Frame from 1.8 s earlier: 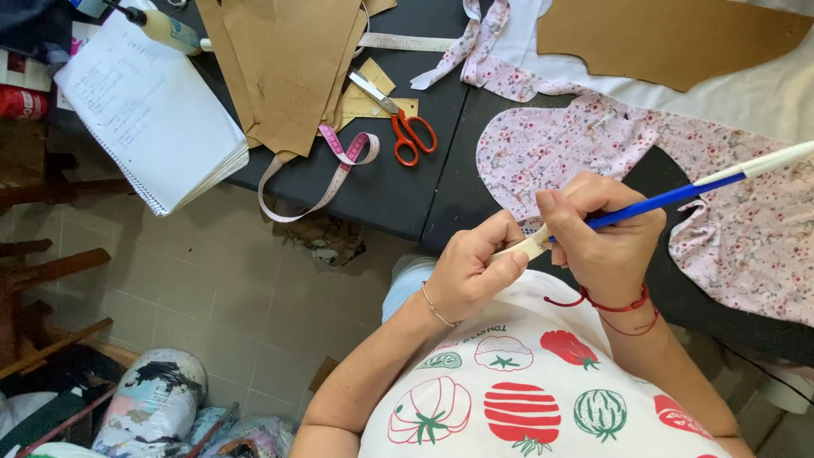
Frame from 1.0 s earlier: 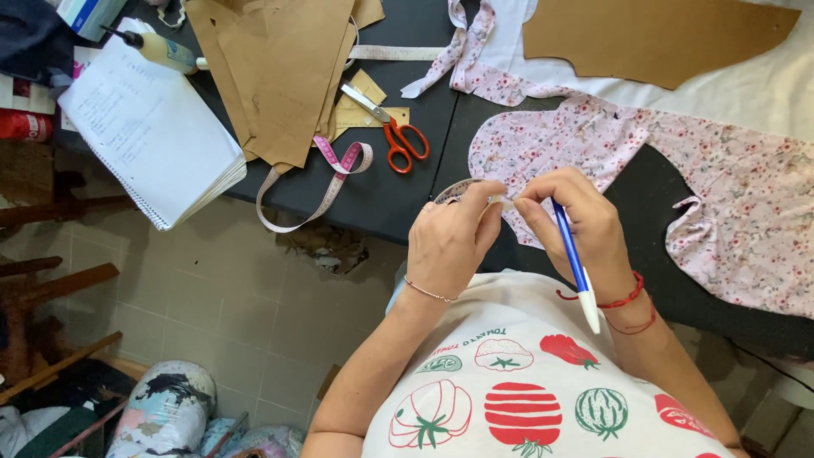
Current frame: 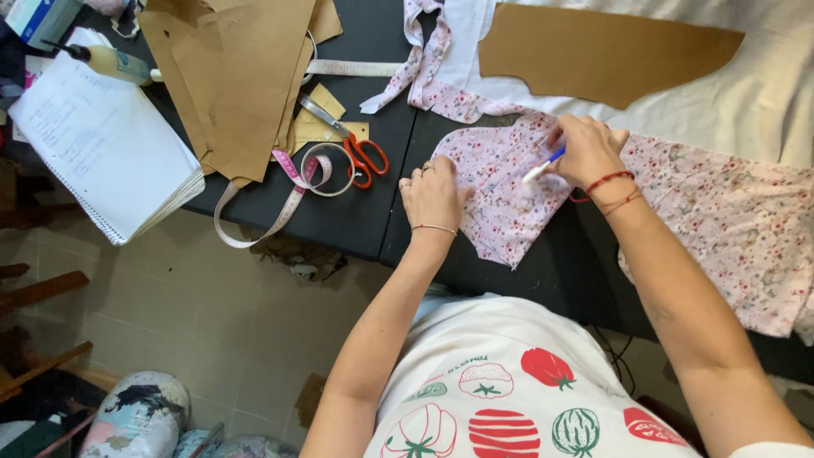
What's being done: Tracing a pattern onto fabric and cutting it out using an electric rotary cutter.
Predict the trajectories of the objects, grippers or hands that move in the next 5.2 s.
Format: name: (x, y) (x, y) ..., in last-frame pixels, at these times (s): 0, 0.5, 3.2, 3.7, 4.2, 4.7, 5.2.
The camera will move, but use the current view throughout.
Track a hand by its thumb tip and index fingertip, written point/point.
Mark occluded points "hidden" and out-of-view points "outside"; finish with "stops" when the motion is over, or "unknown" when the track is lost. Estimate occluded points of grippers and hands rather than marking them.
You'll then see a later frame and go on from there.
blue pen with white cap: (544, 165) (551, 164) (498, 364) outside outside outside outside
small floral fabric cutout: (506, 188) (511, 185) (139, 169) stops
long brown cardboard pattern: (604, 53) (604, 53) (445, 239) outside outside outside outside
left hand: (472, 193)/(450, 175) (486, 197)/(475, 186) (221, 235)/(211, 209) outside outside outside outside
right hand: (540, 173)/(551, 145) (539, 140)/(528, 121) (516, 345)/(503, 342) outside outside outside outside

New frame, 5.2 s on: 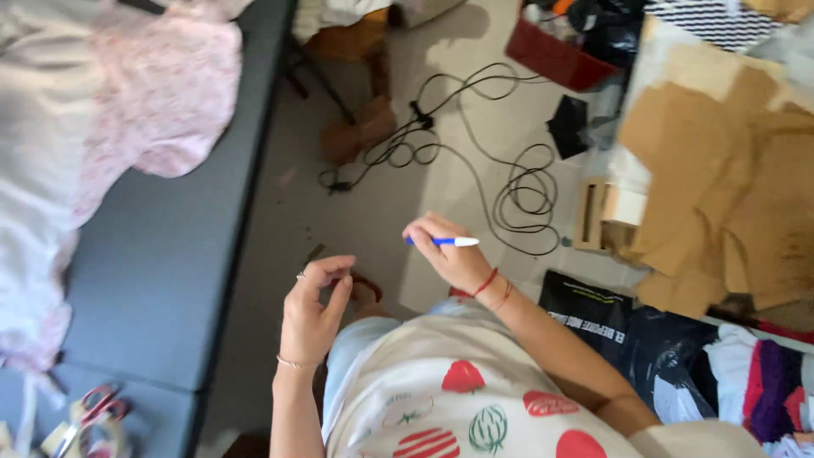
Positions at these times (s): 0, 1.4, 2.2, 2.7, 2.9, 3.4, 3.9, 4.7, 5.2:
blue pen with white cap: (441, 242) (137, 38) outside (116, 2) (66, 26) outside (71, 59) (127, 37) (107, 24)
large pink floral fabric: (159, 95) (166, 168) (97, 148) (92, 147) (112, 152) (69, 148) (91, 150) (63, 166) (67, 157)
large white fabric: (36, 140) (36, 140) (36, 140) (36, 140) (7, 147) outside outside stops
left hand: (343, 280)/(349, 265) outside (87, 248)/(82, 263) (18, 248)/(13, 258) outside outside (43, 214)/(18, 217) (10, 272)/(6, 274) outside/(7, 249)
right hand: (413, 231)/(404, 237) (140, 55)/(129, 45) outside (116, 16)/(103, 1) (66, 25)/(47, 12) outside (82, 79)/(70, 69) (132, 60)/(126, 64) (111, 45)/(106, 46)

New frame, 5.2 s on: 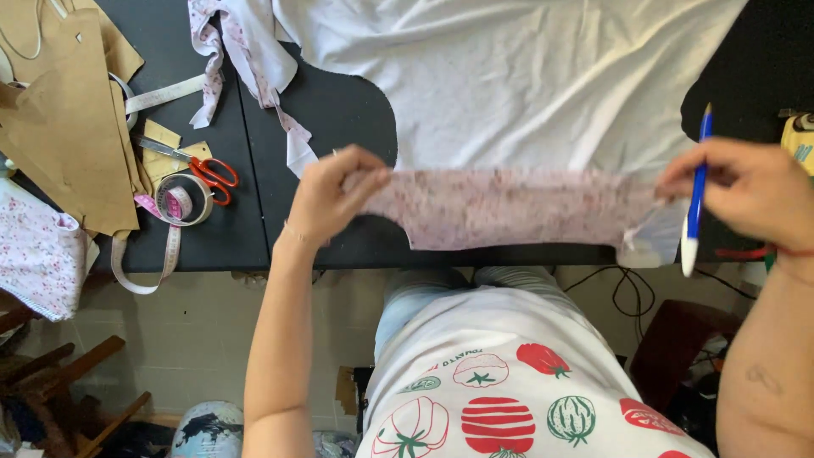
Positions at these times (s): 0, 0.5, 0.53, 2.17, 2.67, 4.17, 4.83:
blue pen with white cap: (697, 191) (735, 191) (731, 210) hidden (569, 161) (202, 227) (158, 211)
large pink floral fabric: (509, 207) (499, 120) (502, 124) (513, 146) (515, 125) stops
rounded foldable cardboard pattern: hidden hidden hidden hidden hidden (7, 149) (6, 165)
left hand: (385, 174)/(378, 176) (393, 186)/(379, 180) (396, 202)/(378, 191) (375, 228)/(363, 219) (538, 132)/(538, 85) (102, 190)/(69, 189) (50, 198)/(29, 165)
right hand: (666, 187)/(664, 177) (698, 175)/(736, 185) (692, 196)/(729, 204) unknown

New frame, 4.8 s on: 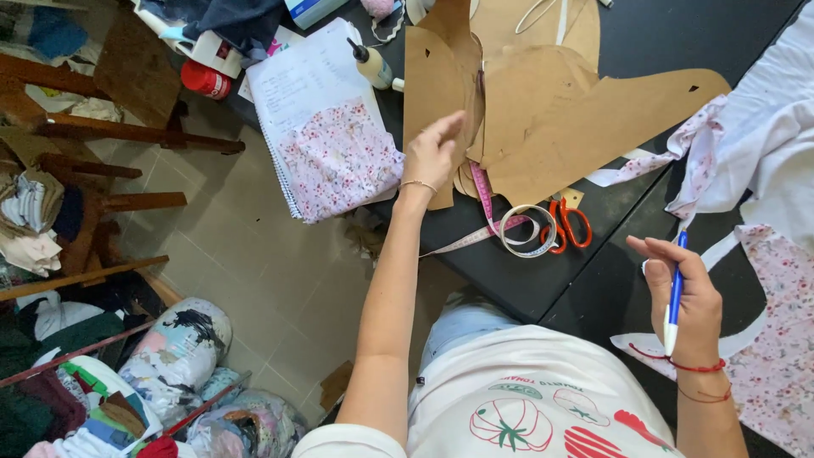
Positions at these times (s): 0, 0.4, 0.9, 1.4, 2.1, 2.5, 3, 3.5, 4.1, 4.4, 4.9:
blue pen with white cap: (675, 290) (686, 291) (682, 292) (746, 315) outside outside outside outside outside outside outside
rounded foldable cardboard pattern: (435, 95) (444, 103) (434, 98) (484, 82) outside outside outside outside outside outside (805, 364)
narrow tan cardboard pattern: hidden hidden (559, 160) (555, 186) stops
left hand: (446, 146)/(463, 113) (410, 123)/(407, 115) (507, 182)/(496, 156) (507, 179)/(509, 173) (794, 406)/outside (785, 416)/outside outside outside outside outside outside
right hand: (650, 262)/(648, 246) (661, 260)/(657, 244) (654, 264)/(650, 246) (726, 287)/(726, 259) outside outside outside outside outside outside outside

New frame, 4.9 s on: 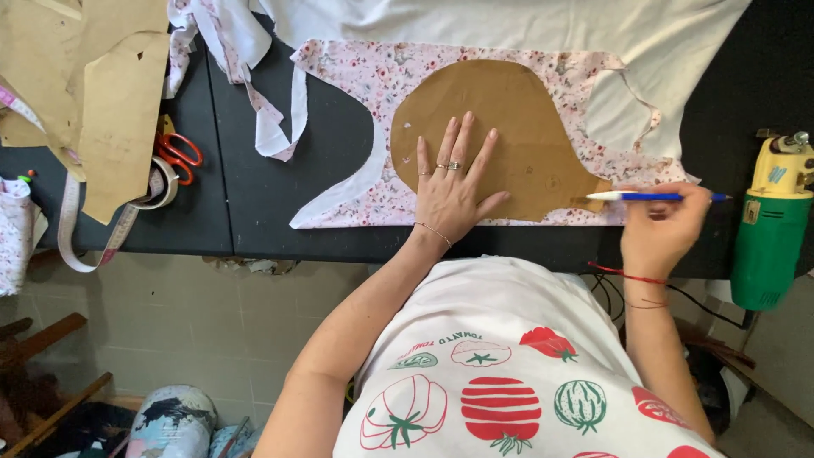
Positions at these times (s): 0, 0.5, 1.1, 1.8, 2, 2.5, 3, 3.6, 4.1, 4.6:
blue pen with white cap: (655, 196) (513, 145) (410, 157) (417, 44) (466, 24) (594, 85) (622, 196) (669, 226) (671, 269) (636, 213)
left hand: (511, 193)/(495, 131) (502, 172)/(500, 138) (508, 188)/(508, 193) (490, 177)/(498, 136) (487, 177)/(501, 136) (509, 183)/(518, 137) (542, 186)/(531, 150) (591, 200)/(606, 193) (590, 204)/(611, 198) (572, 201)/(600, 199)
right hand: (645, 192)/(663, 190) (470, 157)/(476, 148) (405, 183)/(408, 175) (393, 75)/(393, 70) (435, 47)/(437, 41) (555, 71)/(565, 64) (597, 175)/(605, 170) (648, 201)/(652, 194) (651, 234)/(649, 232) (602, 215)/(602, 210)

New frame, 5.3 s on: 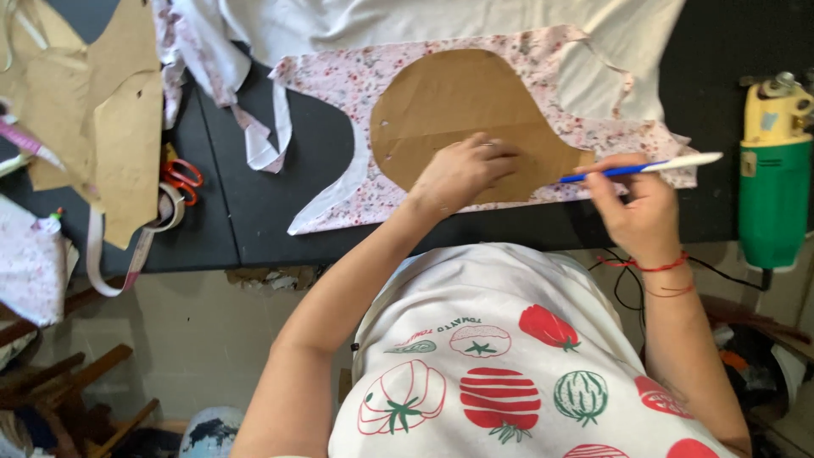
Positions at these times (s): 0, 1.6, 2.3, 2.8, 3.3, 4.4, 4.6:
blue pen with white cap: (640, 168) (658, 142) stops
rounded foldable cardboard pattern: (464, 125) (340, 55) (257, 108) stops
green and yellow electric rotary cutter: (773, 176) (772, 153) (582, 300) (588, 262) (611, 217) (630, 171) (616, 172)
left hand: (502, 174)/(520, 164) (282, 138)/(285, 130) (470, 200)/(494, 190) (543, 208)/(564, 195) (541, 211)/(564, 199) (538, 214)/(553, 203) (539, 214)/(556, 204)
right hand: (588, 177)/(589, 171) (743, 162)/(773, 177) (568, 286)/(579, 285) (578, 243)/(596, 246) (597, 204)/(613, 201) (601, 190)/(617, 153) (586, 179)/(616, 161)

